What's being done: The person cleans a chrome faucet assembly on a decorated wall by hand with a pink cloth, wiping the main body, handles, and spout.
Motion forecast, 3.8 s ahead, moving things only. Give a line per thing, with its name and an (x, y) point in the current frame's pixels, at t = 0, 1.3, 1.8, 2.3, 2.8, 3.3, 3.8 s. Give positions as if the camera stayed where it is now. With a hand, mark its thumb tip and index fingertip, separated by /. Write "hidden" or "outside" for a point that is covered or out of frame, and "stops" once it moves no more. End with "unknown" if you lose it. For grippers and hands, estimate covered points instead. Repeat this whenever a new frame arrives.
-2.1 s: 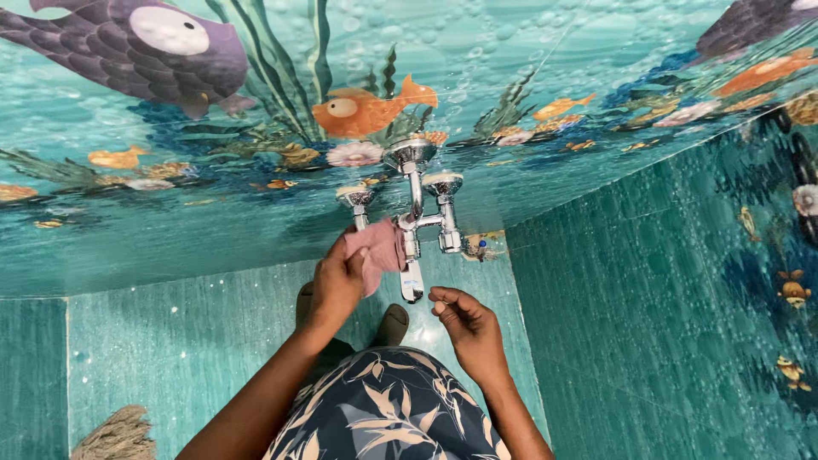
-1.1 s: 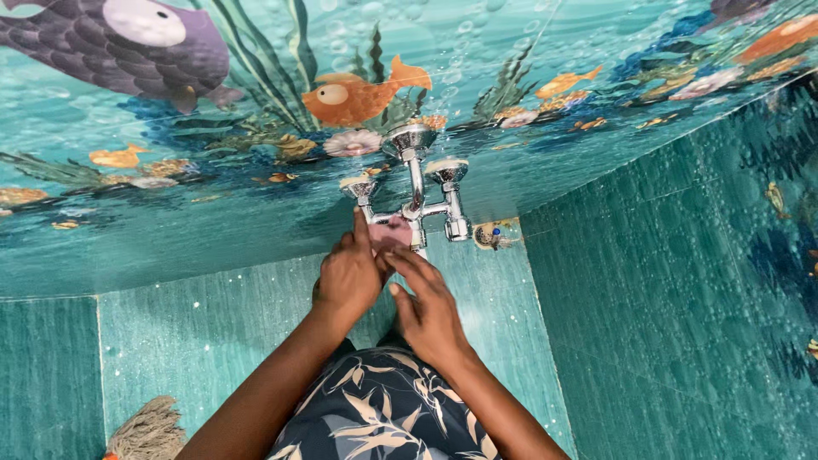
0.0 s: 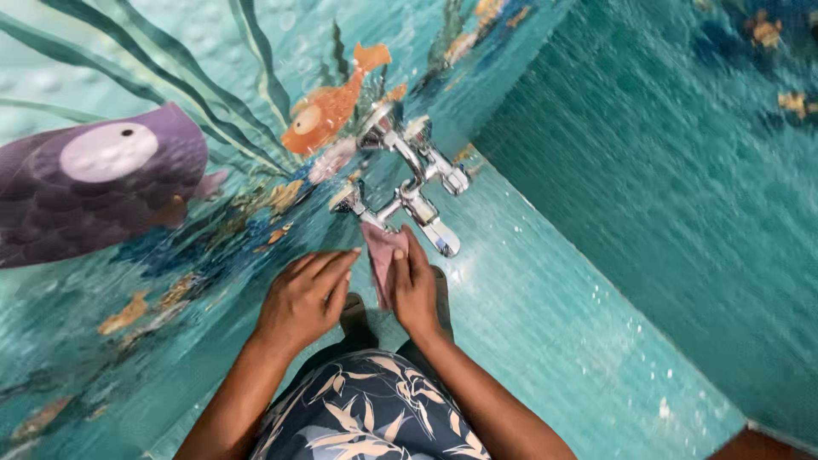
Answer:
pink cloth: (382, 256) (374, 261) (386, 217) (399, 206) (471, 249) (434, 192) (428, 192)
left hand: (344, 274)/(352, 247) (348, 231)/(375, 201) (334, 240)/(347, 201) (323, 241)/(340, 198) (385, 237)/(390, 184) (391, 222)/(398, 175) (387, 225)/(391, 175)
right hand: (400, 247)/(404, 229) (392, 261)/(391, 248) (348, 249)/(361, 220) (356, 238)/(362, 210) (466, 270)/(474, 249) (409, 224)/(411, 214) (403, 210)/(422, 185)

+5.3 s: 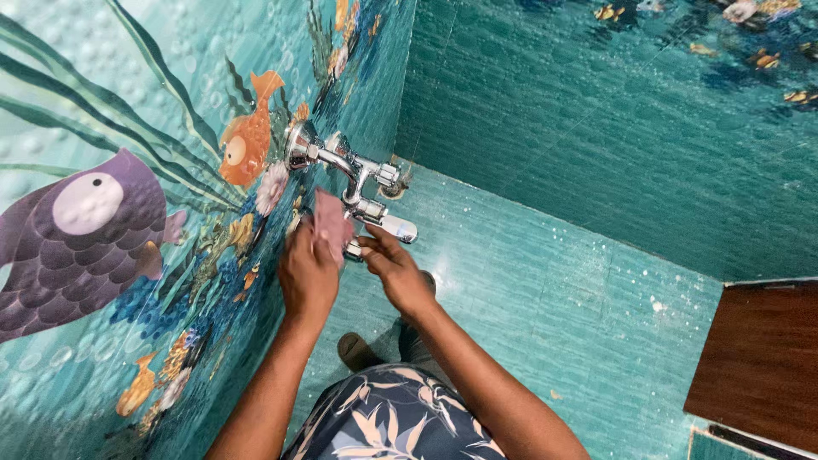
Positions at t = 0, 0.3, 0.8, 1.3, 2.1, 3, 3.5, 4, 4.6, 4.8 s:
pink cloth: (332, 221) (339, 178) (349, 186) (357, 205) (368, 193) (361, 191) (368, 185) (375, 234) (387, 204) (387, 213)
left hand: (323, 238)/(314, 224) (343, 201)/(341, 171) (347, 211)/(334, 171) (355, 226)/(343, 182) (362, 214)/(362, 193) (361, 213)/(364, 191) (379, 212)/(381, 193) (371, 256)/(369, 222) (375, 181)/(354, 165) (373, 177)/(356, 169)
right hand: (371, 248)/(365, 229) (376, 256)/(366, 250) (389, 251)/(380, 247) (389, 253)/(379, 249) (403, 259)/(393, 254) (393, 256)/(384, 254) (391, 254)/(383, 256) (383, 248)/(372, 231) (388, 211)/(384, 193) (391, 223)/(390, 196)

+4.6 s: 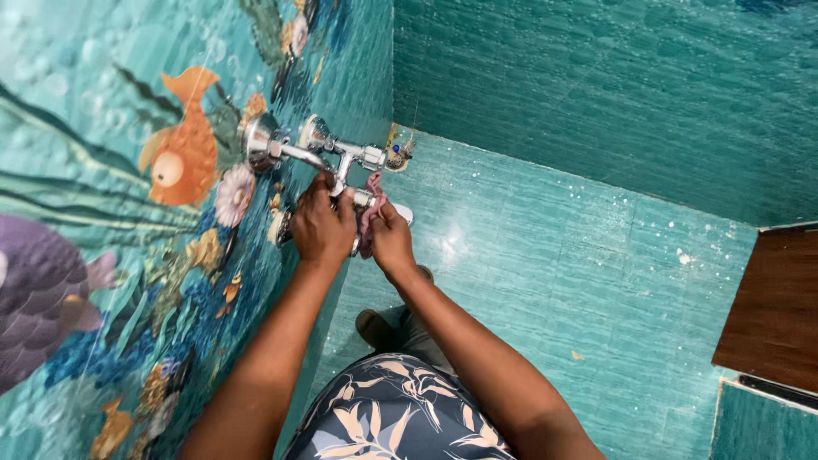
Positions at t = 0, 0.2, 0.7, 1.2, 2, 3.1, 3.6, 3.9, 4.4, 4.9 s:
pink cloth: (372, 208) (371, 220) (369, 215) (366, 204) (373, 205) (359, 239) (371, 245) (346, 220) (355, 213) (353, 207)
left hand: (351, 190)/(327, 174) (350, 185)/(331, 177) (349, 184)/(335, 172) (342, 182)/(328, 168) (332, 179)/(328, 163) (335, 184)/(327, 169) (338, 194)/(328, 179) (337, 199)/(326, 177) (339, 198)/(329, 168) (346, 199)/(331, 165)
right hand: (374, 217)/(368, 196) (376, 231)/(374, 201) (378, 218)/(369, 187) (374, 216)/(362, 187) (379, 210)/(357, 180) (369, 225)/(365, 194) (386, 252)/(382, 227) (344, 218)/(343, 205) (360, 212)/(363, 208) (355, 205)/(360, 201)

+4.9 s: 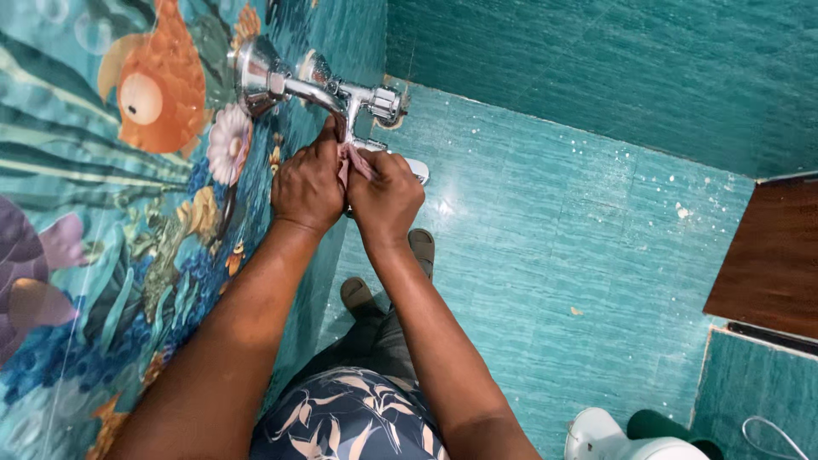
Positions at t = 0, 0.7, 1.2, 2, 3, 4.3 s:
pink cloth: (355, 161) (386, 179) (387, 171) (384, 174) (315, 81) (334, 85)
left hand: (345, 153)/(326, 113) (338, 148)/(327, 114) (340, 135)/(327, 102) (340, 129)/(327, 96) (323, 148)/(313, 120) (344, 128)/(313, 114)
right hand: (357, 158)/(362, 153) (384, 172)/(393, 169) (401, 157)/(405, 157) (398, 170)/(391, 143) (337, 114)/(331, 107) (361, 103)/(339, 91)

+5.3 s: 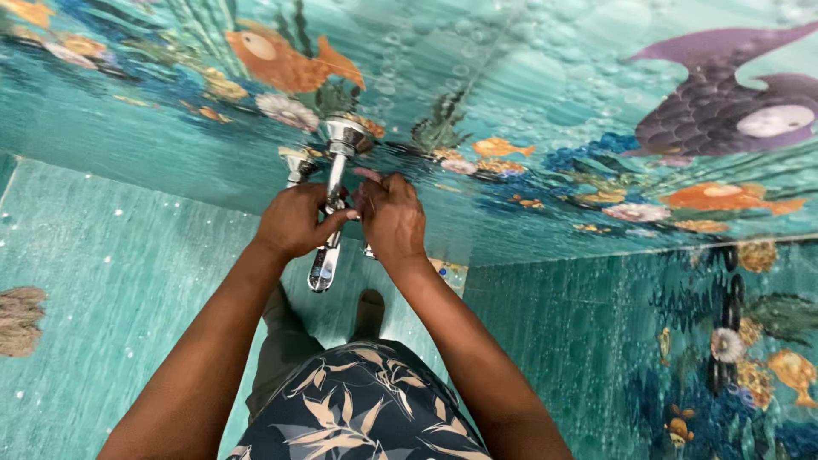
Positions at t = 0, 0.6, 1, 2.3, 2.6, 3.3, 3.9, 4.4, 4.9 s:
pink cloth: (366, 195) (375, 215) (382, 213) (383, 216) (386, 220) (384, 221) (366, 229) (373, 229) (383, 223)
right hand: (364, 198)/(364, 187) (362, 210)/(370, 188) (395, 199)/(396, 188) (406, 213)/(405, 204) (409, 209)/(410, 199) (411, 212)/(411, 202) (389, 220)/(385, 212) (400, 216)/(397, 208) (410, 207)/(404, 203)

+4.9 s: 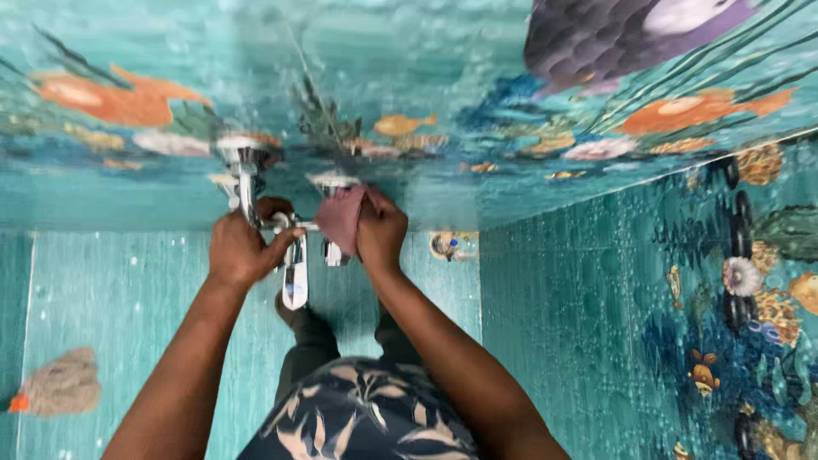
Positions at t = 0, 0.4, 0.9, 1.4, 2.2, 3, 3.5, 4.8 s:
pink cloth: (340, 217) (331, 221) (346, 202) (344, 223) (321, 213) (339, 221) (331, 241) (327, 245)
left hand: (304, 232)/(284, 211) (308, 232)/(286, 213) (307, 232)/(285, 215) (305, 228)/(284, 210) (290, 230)/(279, 206) (328, 431)/(319, 429) (362, 452)/(357, 453) (384, 418)/(380, 421)
right hand: (363, 195)/(358, 191) (345, 214)/(341, 212) (368, 197)/(366, 211) (368, 210)/(360, 217) (333, 234)/(316, 218) (356, 227)/(337, 212) (353, 243)/(330, 240) (346, 254)/(333, 257)

